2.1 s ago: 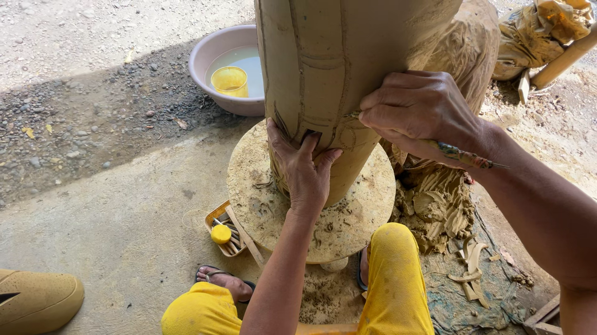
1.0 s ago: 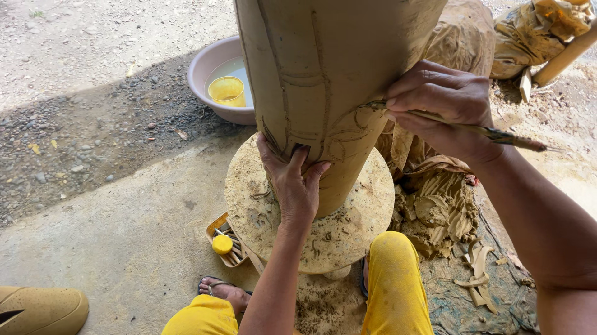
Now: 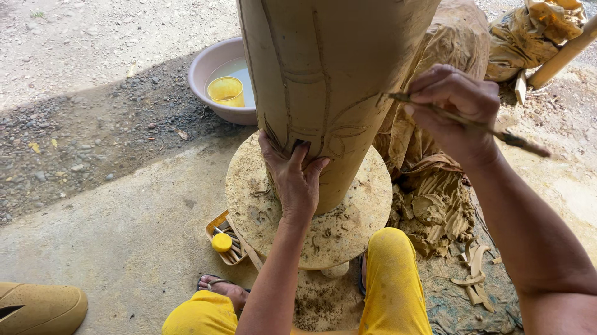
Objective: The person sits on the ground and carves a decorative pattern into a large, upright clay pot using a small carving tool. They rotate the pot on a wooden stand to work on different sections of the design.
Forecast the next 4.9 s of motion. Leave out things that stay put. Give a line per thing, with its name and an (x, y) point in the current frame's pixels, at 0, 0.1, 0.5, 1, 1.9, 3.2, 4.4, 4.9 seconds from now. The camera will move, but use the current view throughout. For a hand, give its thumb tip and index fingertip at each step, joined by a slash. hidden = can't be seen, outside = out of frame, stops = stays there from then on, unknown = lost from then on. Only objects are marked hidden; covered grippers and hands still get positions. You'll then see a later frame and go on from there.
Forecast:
tall carved clay pot: (328, 88) (329, 89) (330, 89) (330, 87) (327, 85) (320, 86) (309, 82) (304, 79)
thin wooden carving tool: (466, 123) (451, 150) (411, 155) (440, 138) (482, 95) (451, 186) (373, 156) (393, 153)
left hand: (327, 160)/(313, 147) (327, 161)/(311, 147) (327, 159)/(311, 144) (328, 159)/(313, 146) (330, 159)/(313, 146) (331, 178)/(283, 148) (315, 147)/(235, 88) (316, 142)/(232, 97)
right hand: (407, 92)/(414, 102) (384, 122)/(395, 129) (350, 140)/(360, 134) (376, 128)/(387, 123) (401, 96)/(411, 95) (408, 161)/(410, 155) (359, 114)/(368, 109) (380, 105)/(384, 106)

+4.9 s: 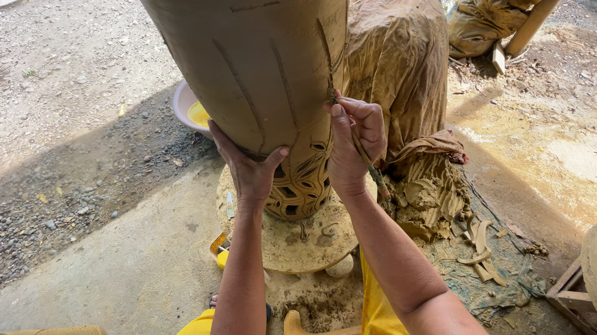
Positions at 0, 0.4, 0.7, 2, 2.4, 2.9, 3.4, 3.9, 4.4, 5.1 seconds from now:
tall carved clay pot: (271, 93) (271, 96) (271, 95) (268, 95) (266, 95) (269, 98) (269, 98) (276, 117) (298, 114) (298, 114)
thin wooden carving tool: (360, 149) (362, 146) (357, 150) (343, 182) (364, 144) (361, 151) (355, 176) (367, 219) (362, 237) (372, 220)
left hand: (292, 150)/(207, 122) (296, 151)/(211, 126) (295, 150)/(209, 126) (291, 148)/(208, 126) (288, 152)/(206, 128) (288, 153)/(207, 129) (291, 151)/(207, 128) (254, 198)/(247, 182) (312, 269)/(292, 247) (301, 265)/(302, 249)
right hand: (339, 106)/(343, 107) (343, 103)/(346, 102) (338, 106)/(342, 105) (322, 148)/(327, 154) (339, 113)/(347, 112) (334, 114)/(340, 116) (330, 138)/(335, 144) (326, 198)/(327, 204) (336, 239)/(329, 230) (339, 213)/(332, 204)

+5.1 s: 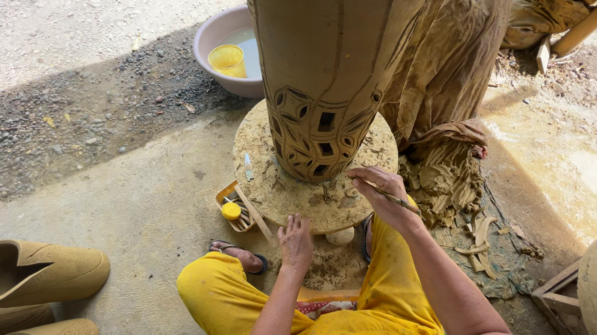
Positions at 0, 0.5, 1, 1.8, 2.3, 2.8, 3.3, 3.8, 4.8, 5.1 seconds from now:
tall carved clay pot: (328, 74) (323, 66) (321, 65) (335, 61) stops
thin wooden carving tool: (386, 195) (398, 185) (423, 158) (400, 115) (392, 114) (405, 106) (398, 112) (414, 108) (400, 109) (390, 105)
left hand: (303, 227)/(307, 213) (313, 149)/(271, 120) (335, 105)/(260, 62) (336, 114)/(267, 59) (328, 114)/(262, 63) (335, 106)/(265, 62) (347, 107)/(264, 55) stops
right hand: (354, 182)/(349, 172) (366, 169)/(363, 158) (387, 127)/(393, 123) (355, 77)/(363, 76) (344, 69)/(352, 74) (356, 70)/(362, 70) (356, 74)/(360, 72) (372, 71)/(379, 74) (349, 73)/(361, 68) (345, 68)/(356, 64)

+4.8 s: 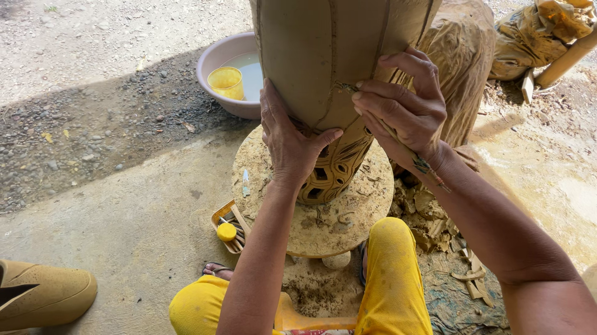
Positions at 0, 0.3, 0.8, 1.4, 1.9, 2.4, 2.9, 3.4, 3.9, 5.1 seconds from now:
tall carved clay pot: (332, 86) (333, 87) (333, 88) (329, 87) (323, 93) (323, 93) (318, 89) (315, 84) (318, 87) (323, 90)
thin wooden carving tool: (396, 138) (387, 134) (409, 137) (442, 119) (470, 167) (440, 178) (389, 165) (396, 163) (388, 164) (381, 144)
left hand: (345, 136)/(266, 84) (345, 136)/(267, 83) (343, 136)/(266, 83) (341, 134)/(262, 84) (371, 197)/(368, 182) (309, 180)/(299, 173) (319, 143)/(251, 94) (315, 142)/(250, 94) (317, 145)/(252, 92) (316, 144)/(256, 92)
right hand: (347, 103)/(359, 99) (343, 98)/(354, 95) (362, 93)/(372, 95) (382, 79)/(389, 83) (403, 149)/(402, 153) (393, 157)/(390, 157) (368, 126)/(372, 125) (373, 127)/(377, 127) (369, 127)/(374, 128) (360, 107)/(367, 106)

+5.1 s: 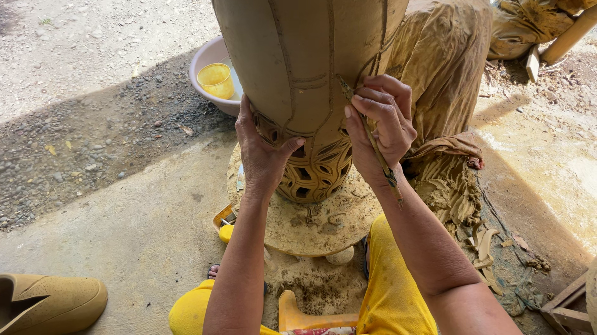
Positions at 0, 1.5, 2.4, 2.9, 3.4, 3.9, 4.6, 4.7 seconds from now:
thin wooden carving tool: (371, 140) (392, 135) (398, 135) (398, 128) (404, 131) (427, 140) (379, 172) (377, 171)
right hand: (347, 103)/(354, 102) (353, 99)/(365, 98) (364, 93)/(372, 95) (356, 91)/(366, 93) (368, 91)/(375, 92) (385, 103)/(387, 104) (354, 132)/(361, 135) (353, 132)/(361, 136)

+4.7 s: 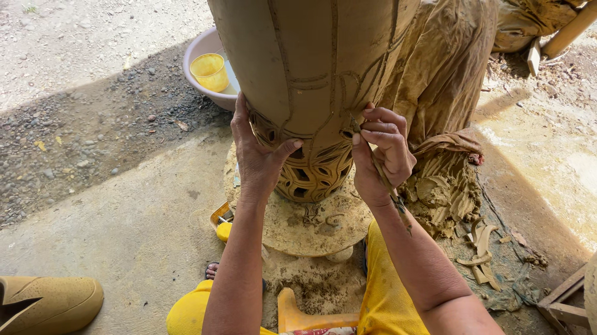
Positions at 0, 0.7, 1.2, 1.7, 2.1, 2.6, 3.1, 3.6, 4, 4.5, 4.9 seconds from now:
tall carved clay pot: (310, 86) (308, 90) (305, 81) (305, 81) (303, 77) (302, 71) (300, 65) (304, 70) (315, 74) stops
thin wooden carving tool: (381, 171) (372, 162) (412, 196) (355, 265) (356, 265) (367, 264) (356, 268) (452, 191) (469, 55) (468, 57) (454, 69)
left hand: (308, 147)/(240, 92) (308, 147)/(239, 96) (323, 178)/(313, 183) (307, 263)/(296, 217) (306, 233)/(297, 224) (337, 123)/(323, 86) (362, 74)/(340, 14) (337, 115)/(249, 60) (345, 122)/(260, 66) (348, 125)/(264, 69) (345, 126)/(262, 71)
right hand: (355, 130)/(364, 135) (358, 134)/(364, 144) (360, 185)/(364, 186) (327, 222)/(324, 227) (330, 236)/(329, 231) (348, 236)/(340, 227) (330, 242)/(324, 234) (389, 159)/(387, 155) (367, 79)/(382, 67) (363, 82)/(376, 70) (362, 87)/(366, 76)

